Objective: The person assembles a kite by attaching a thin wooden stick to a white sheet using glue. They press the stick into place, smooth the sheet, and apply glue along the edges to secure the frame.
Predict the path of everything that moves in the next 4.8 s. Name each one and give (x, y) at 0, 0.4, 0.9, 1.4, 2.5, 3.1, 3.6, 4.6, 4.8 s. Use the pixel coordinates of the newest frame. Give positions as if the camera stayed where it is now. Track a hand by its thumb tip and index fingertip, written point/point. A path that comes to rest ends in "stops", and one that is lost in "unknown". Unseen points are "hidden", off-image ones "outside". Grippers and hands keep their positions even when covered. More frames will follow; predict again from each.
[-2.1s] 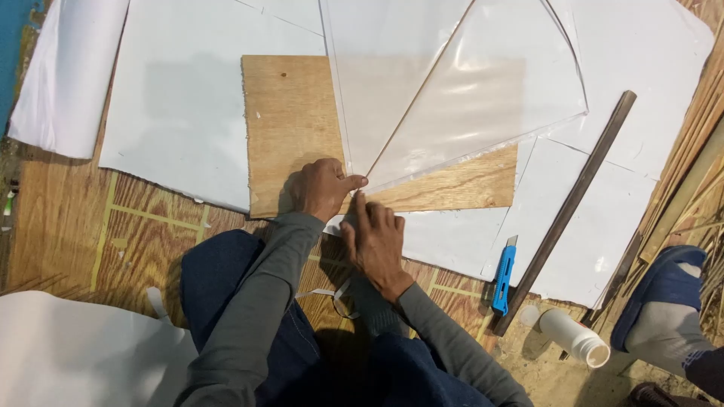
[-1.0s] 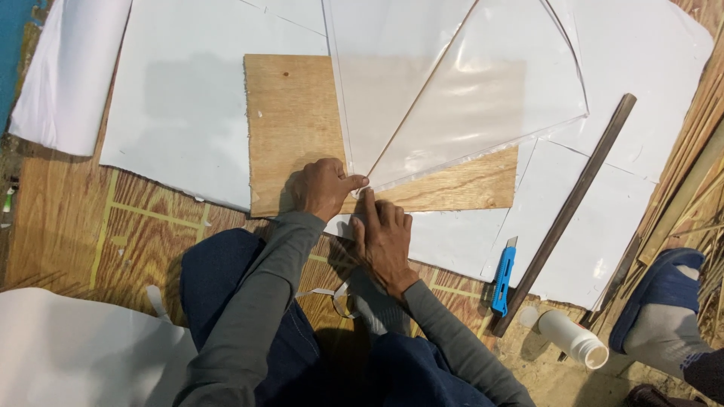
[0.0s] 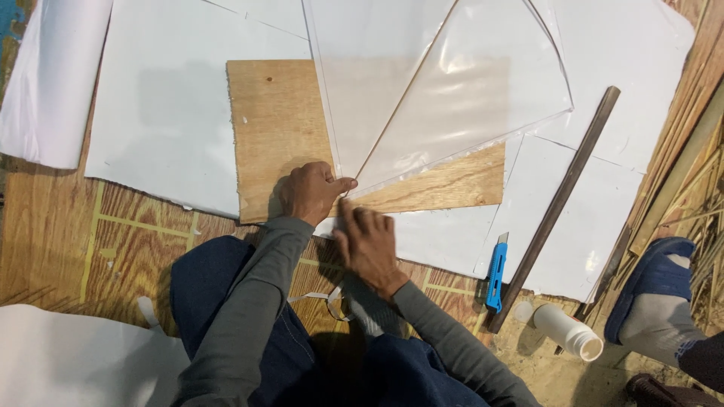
translucent white kite with bamboo frame: (424, 59) (427, 57) (429, 60) (429, 64) (362, 57) stops
left hand: (351, 182)/(326, 192) (334, 183)/(314, 190) (307, 183)/(289, 192) (292, 182)/(276, 191) (417, 185)/(430, 176) (424, 182)/(429, 178) (426, 182)/(425, 179) (425, 177)/(418, 179) (425, 177)/(418, 179)
right hand: (334, 233)/(340, 201) (420, 210)/(429, 185) (564, 154)/(583, 140) (543, 156)/(555, 144) (481, 169)/(492, 154) (445, 195)/(484, 158) (471, 188)/(500, 163) (468, 189)/(499, 160) (472, 183)/(496, 159)

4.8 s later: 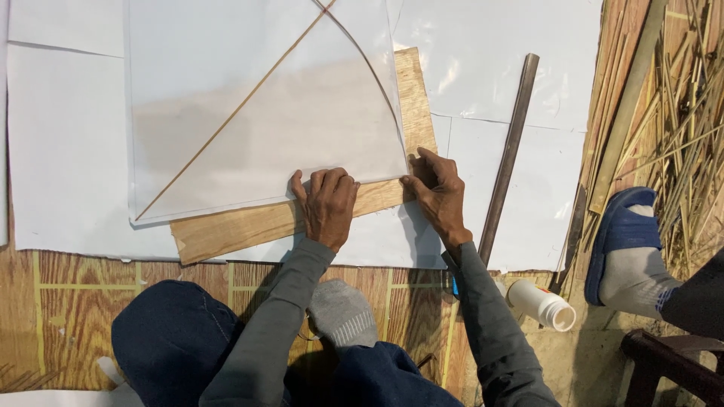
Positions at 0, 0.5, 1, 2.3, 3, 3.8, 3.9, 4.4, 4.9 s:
translucent white kite with bamboo frame: (261, 83) (260, 84) (260, 84) (267, 83) (265, 86) (289, 91) stops
left hand: (357, 182)/(349, 186) (357, 182)/(349, 186) (350, 184)/(344, 186) (333, 182)/(329, 187) (332, 181)/(329, 186) (326, 208)/(315, 190) (325, 208)/(316, 193) (318, 200)/(314, 193) (314, 200)/(314, 193)
right hand: (404, 179)/(421, 151) (405, 177)/(421, 149) (408, 176)/(421, 147) (418, 164)/(442, 142) (354, 182)/(401, 147) (453, 132)/(501, 118) (453, 137)/(487, 117) (346, 228)/(338, 198) (343, 227)/(336, 194)

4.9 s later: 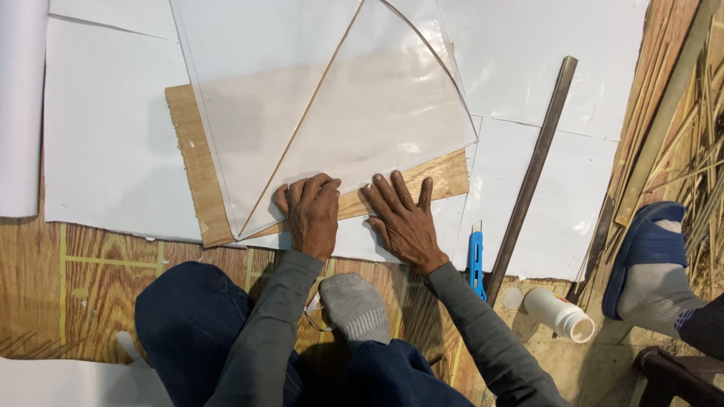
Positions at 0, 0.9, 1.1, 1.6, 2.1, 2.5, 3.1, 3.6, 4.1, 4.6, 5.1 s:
translucent white kite with bamboo frame: (320, 81) (322, 79) (321, 77) (321, 80) (320, 79) (323, 79) (336, 69) stops
left hand: (338, 192)/(339, 185) (308, 213)/(295, 195) (305, 206)/(292, 195) (305, 205)/(296, 205) (295, 199)/(290, 196) (265, 202)/(257, 202) (305, 190)/(306, 186) (311, 217)/(304, 188) (310, 211)/(305, 198) (308, 212)/(298, 200) (297, 210)/(272, 187)
right hand: (365, 221)/(361, 188) (348, 245)/(341, 208) (331, 250)/(320, 218) (325, 245)/(316, 212) (368, 213)/(367, 175) (411, 194)/(421, 154) (351, 235)/(346, 199) (337, 245)/(323, 216) (330, 241)/(316, 213) (342, 223)/(331, 189) (345, 193)/(354, 154)

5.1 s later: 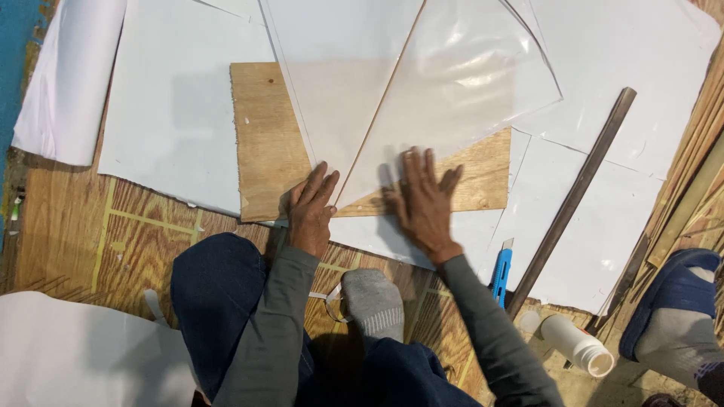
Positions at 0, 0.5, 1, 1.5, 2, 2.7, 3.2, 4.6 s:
left hand: (336, 199)/(317, 173) (335, 201)/(327, 170) (335, 201)/(314, 174) (370, 190)/(325, 144) (339, 199)/(289, 166) (309, 197)/(252, 177) (309, 197)/(256, 178) (281, 191)/(224, 188)
right hand: (387, 190)/(402, 152) (364, 187)/(394, 147) (434, 155)/(486, 122) (434, 153)/(486, 123) (440, 152)/(489, 125) (314, 194)/(342, 153) (440, 156)/(497, 126) (489, 154)/(542, 139)

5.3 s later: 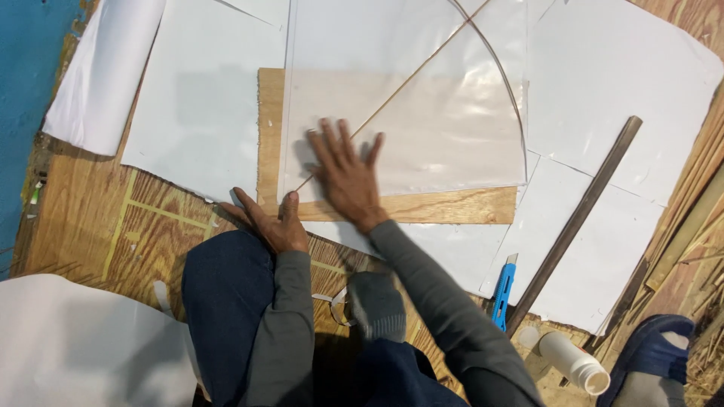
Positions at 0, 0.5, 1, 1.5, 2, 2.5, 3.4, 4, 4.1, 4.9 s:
translucent white kite with bamboo frame: (407, 80) (407, 85) (392, 91) (387, 90) (387, 90) (389, 90) (396, 88) (395, 91) (395, 93) (387, 94)
left hand: (291, 191)/(233, 188) (292, 187)/(234, 186) (371, 205)/(350, 180) (402, 229)/(378, 188) (454, 237)/(439, 189) (356, 227)/(324, 188) (270, 199)/(253, 179) (275, 203)/(254, 184) (275, 202)/(255, 185) (270, 204)/(253, 186)
right hand: (307, 164)/(305, 129) (489, 138)/(516, 104) (418, 147)/(441, 119) (451, 150)/(470, 118) (494, 147)/(520, 117) (497, 148)/(523, 118) (409, 169)/(437, 142) (400, 189)/(445, 160) (441, 183)/(494, 160) (549, 185)/(588, 179)

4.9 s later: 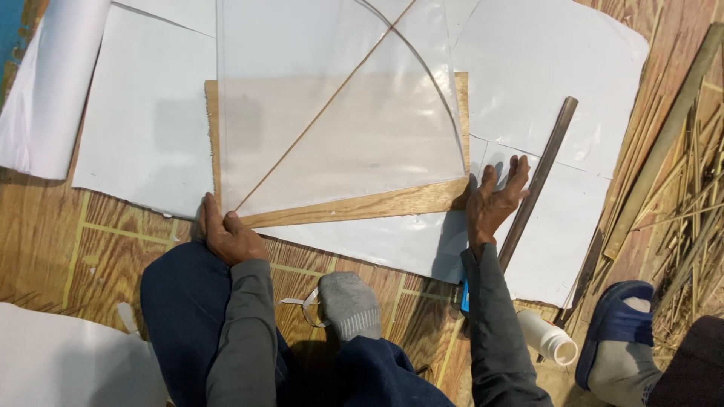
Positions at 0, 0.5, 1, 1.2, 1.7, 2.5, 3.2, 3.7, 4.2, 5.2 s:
translucent white kite with bamboo frame: (335, 95) (330, 100) (337, 98) (338, 98) (352, 100) (362, 100) (347, 98) (297, 76) (303, 74) (294, 86)
left hand: (230, 213)/(210, 197) (214, 214)/(197, 195) (222, 205)/(207, 191) (233, 208)/(218, 194) (318, 252)/(299, 227) (333, 223)/(338, 225) (310, 198)/(309, 206) (312, 180)/(315, 188) (325, 182)/(328, 187) (390, 207)/(381, 195)
right hand: (493, 166)/(527, 157) (439, 135)/(462, 107) (534, 150)/(535, 129) (528, 191)/(521, 169) (411, 238)/(409, 224) (369, 258)/(386, 244) (410, 253)/(425, 238) (442, 190)/(465, 179) (456, 281)/(483, 261) (415, 199)/(437, 173)

